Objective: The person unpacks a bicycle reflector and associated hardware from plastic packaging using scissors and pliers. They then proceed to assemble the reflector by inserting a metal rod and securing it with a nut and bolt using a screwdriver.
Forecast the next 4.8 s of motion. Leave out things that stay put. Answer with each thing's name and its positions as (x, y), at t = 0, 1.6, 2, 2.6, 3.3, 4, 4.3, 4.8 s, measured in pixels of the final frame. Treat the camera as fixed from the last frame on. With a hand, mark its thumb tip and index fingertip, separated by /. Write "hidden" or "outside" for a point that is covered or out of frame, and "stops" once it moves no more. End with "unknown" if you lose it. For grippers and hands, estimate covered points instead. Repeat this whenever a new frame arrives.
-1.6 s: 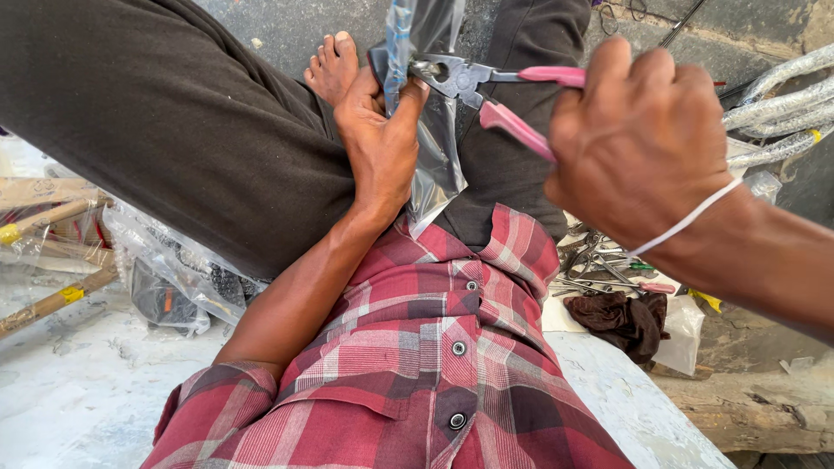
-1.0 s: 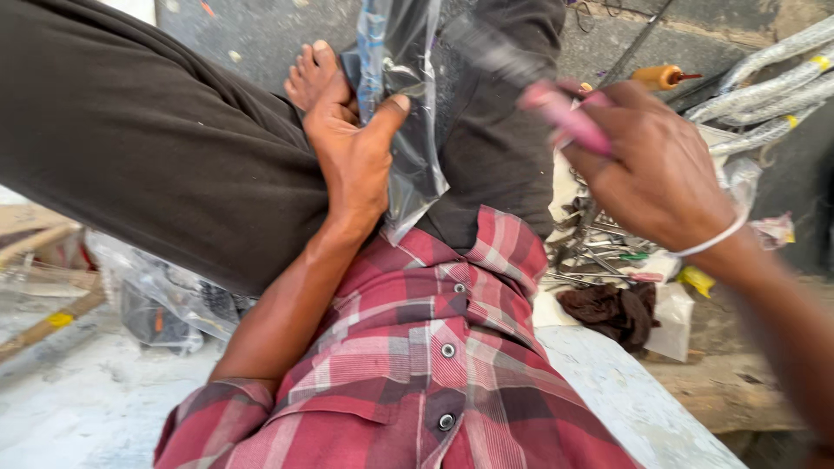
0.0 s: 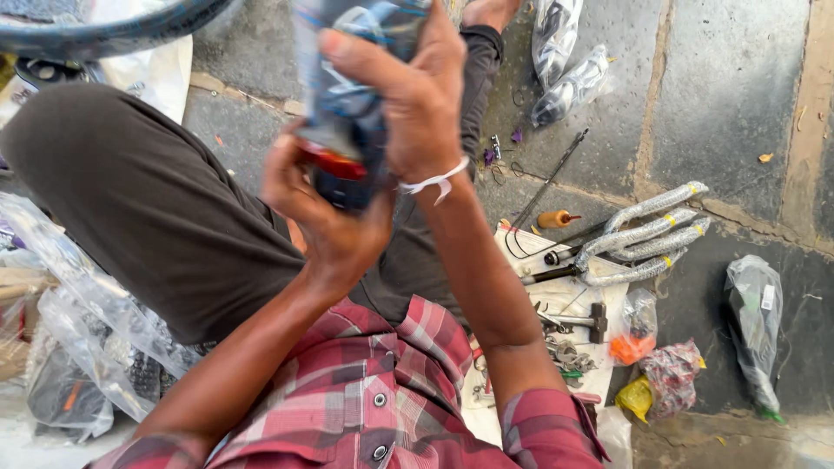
plastic-wrapped mudguard with red reflector: (358, 78) (412, 192) (436, 180) (403, 146) (401, 143) (462, 153) (490, 172) (489, 138)
long metal nail: hidden hidden hidden (535, 248) (479, 250) (438, 251) (429, 268) (426, 248)
left hand: (393, 177)/(280, 140) (392, 190)/(373, 162) (409, 182)/(389, 146) (420, 217)/(410, 169) (414, 219)/(414, 184) (420, 243)/(416, 225) (413, 257)/(406, 246) (440, 227)/(438, 202)
right hand: (341, 44)/(367, 14) (460, 238)/(458, 231) (478, 308)/(477, 304) (521, 243)/(540, 232) (421, 224)/(416, 215) (538, 209)/(539, 205) (500, 167)/(503, 159) (516, 186)/(522, 180)

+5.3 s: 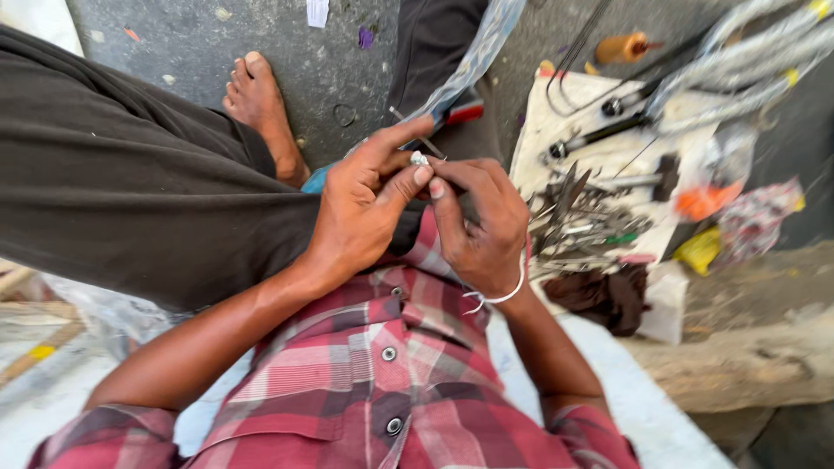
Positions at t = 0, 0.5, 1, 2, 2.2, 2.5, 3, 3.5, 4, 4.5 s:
small silver bolt with nut: (420, 159) (414, 170) (413, 177) (410, 176) (412, 176) (411, 175) (409, 175) (409, 175) (417, 182) (419, 180)
small silver bolt: hidden hidden hidden hidden hidden (412, 194) (426, 199) (440, 204) (444, 188) hidden
left hand: (422, 170)/(429, 133) (407, 177)/(412, 155) (405, 180)/(410, 159) (405, 179)/(410, 159) (406, 181)/(410, 160) (406, 179)/(411, 159) (404, 180)/(408, 160) (403, 184)/(410, 160) (405, 190)/(413, 166) (408, 190)/(415, 164)
right hand: (439, 181)/(443, 163) (420, 190)/(428, 180) (416, 193)/(420, 196) (417, 190)/(415, 194) (414, 194)/(420, 184) (414, 195)/(431, 174) (413, 195)/(414, 185) (441, 169)/(426, 193) (425, 185)/(427, 180) (436, 172)/(423, 184)

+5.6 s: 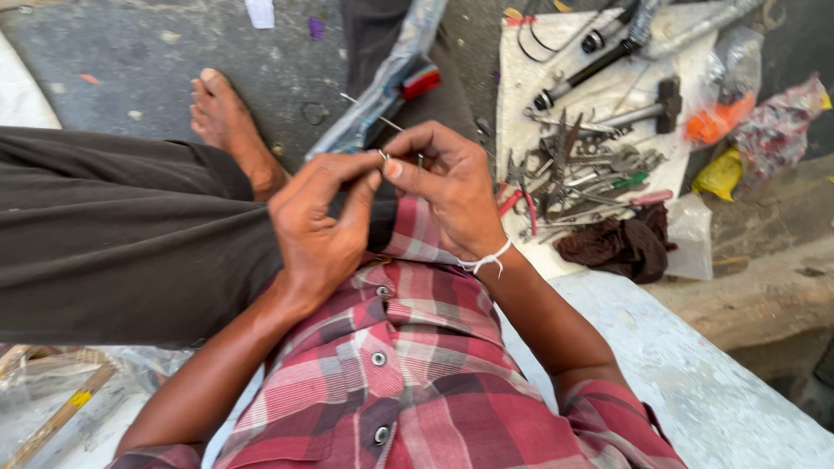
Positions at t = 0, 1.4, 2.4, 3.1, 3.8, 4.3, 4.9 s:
plastic-wrapped mudguard with red reflector: (397, 68) (438, 75) (357, 58) (334, 64) (344, 31) (361, 42) (342, 62)
long metal nail: (373, 112) (418, 154) hidden hidden hidden hidden hidden
small silver metal clamp: hidden hidden hidden (467, 144) (361, 155) (363, 146) hidden
left hand: (368, 170)/(370, 156) (413, 142)/(400, 126) (369, 151)/(353, 94) (354, 157)/(334, 98) (363, 160)/(353, 115) (372, 164)/(365, 108) (347, 145)/(362, 111)
right hand: (394, 164)/(396, 146) (545, 65)/(549, 53) (593, 140)/(596, 127) (475, 144)/(487, 123) (374, 162)/(382, 147) (378, 139)/(389, 81) (374, 141)/(387, 75)

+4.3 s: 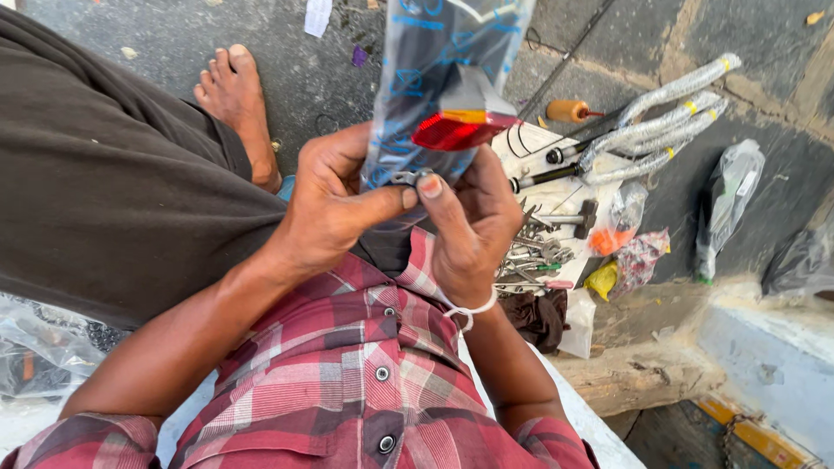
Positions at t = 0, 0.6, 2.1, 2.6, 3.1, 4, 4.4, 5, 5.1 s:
plastic-wrapped mudguard with red reflector: (446, 91) (423, 101) (175, 245) (345, 64) (438, 79) (526, 82) (516, 34) (525, 64) (528, 77)
small silver metal clamp: (409, 177) hidden hidden (320, 219) (424, 162) (512, 153) hidden hidden hidden
left hand: (411, 196)/(422, 145) (404, 173)/(420, 147) (207, 166)/(212, 213) (318, 180)/(322, 153) (416, 150)/(425, 124) (477, 133)/(485, 117) (502, 147)/(514, 150) (528, 146)/(531, 140) (540, 139)/(532, 134)

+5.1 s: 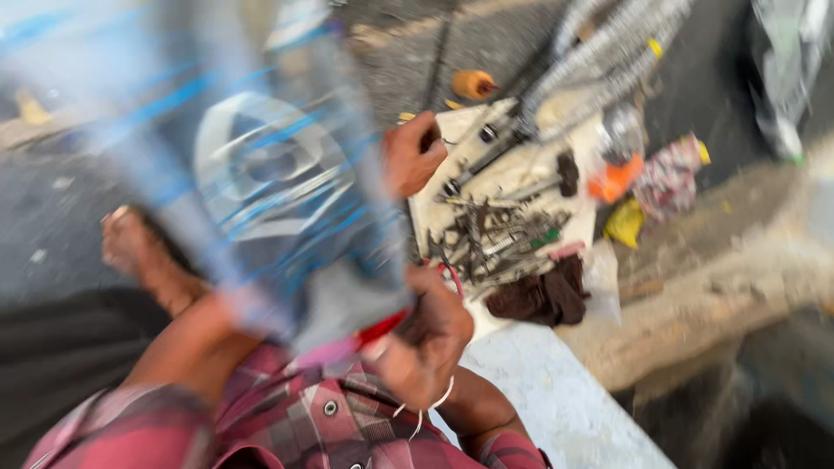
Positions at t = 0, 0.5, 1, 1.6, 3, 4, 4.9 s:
plastic-wrapped mudguard with red reflector: (274, 182) (283, 205) (223, 204) (209, 219) (230, 239) (207, 260) (156, 337)
small silver bolt with nut: hidden hidden hidden (245, 317) hidden (240, 333) (161, 329)
small silver metal clamp: hidden (307, 324) (259, 310) (238, 324) (245, 319) (227, 346) (147, 341)
left hand: (438, 147)/(432, 142) (295, 296)/(304, 268) (241, 294)/(269, 262) (248, 349)/(250, 286) (258, 346)/(257, 287) (267, 377)/(208, 308) (214, 395)/(165, 328)
right hand: (375, 339)/(378, 276) (316, 324)/(320, 296) (280, 309)/(294, 278) (253, 335)/(240, 345) (255, 308)/(274, 325) (446, 130)/(453, 114) (586, 74)/(589, 81)

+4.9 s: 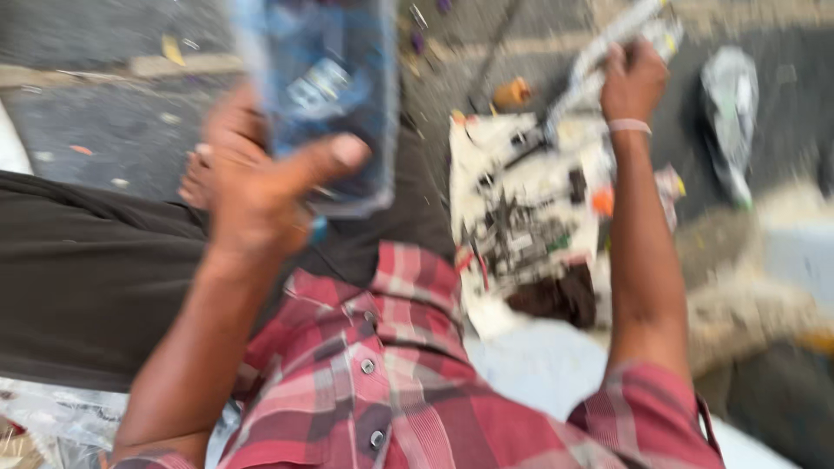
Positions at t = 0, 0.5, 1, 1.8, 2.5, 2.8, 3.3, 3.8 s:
plastic-wrapped mudguard with red reflector: (326, 85) (304, 91) (326, 54) (315, 36) (302, 32) (303, 30) (328, 35) (325, 48)
long metal nail: hidden hidden hidden (409, 206) (352, 196) (382, 208) hidden hidden
small silver bolt with nut: (331, 78) (285, 61) (334, 116) (334, 132) (327, 132) (328, 127) (322, 121) (333, 104)
small silver metal clamp: (319, 87) (278, 68) (322, 125) (327, 140) (321, 141) (325, 138) (330, 122) (325, 114)
left hand: (354, 146)/(326, 91) (332, 138)/(303, 72) (350, 168)/(330, 86) (347, 186)/(339, 115) (340, 187)/(334, 115) (343, 183)/(330, 115) (356, 178)/(349, 129) (346, 154)/(336, 87)
right hand: (611, 54)/(613, 63) (451, 164)/(461, 173) (481, 122)/(483, 128) (415, 216)/(447, 195) (380, 213)/(393, 202) (380, 214)/(385, 204) (328, 173)/(317, 163) (455, 123)/(471, 112)

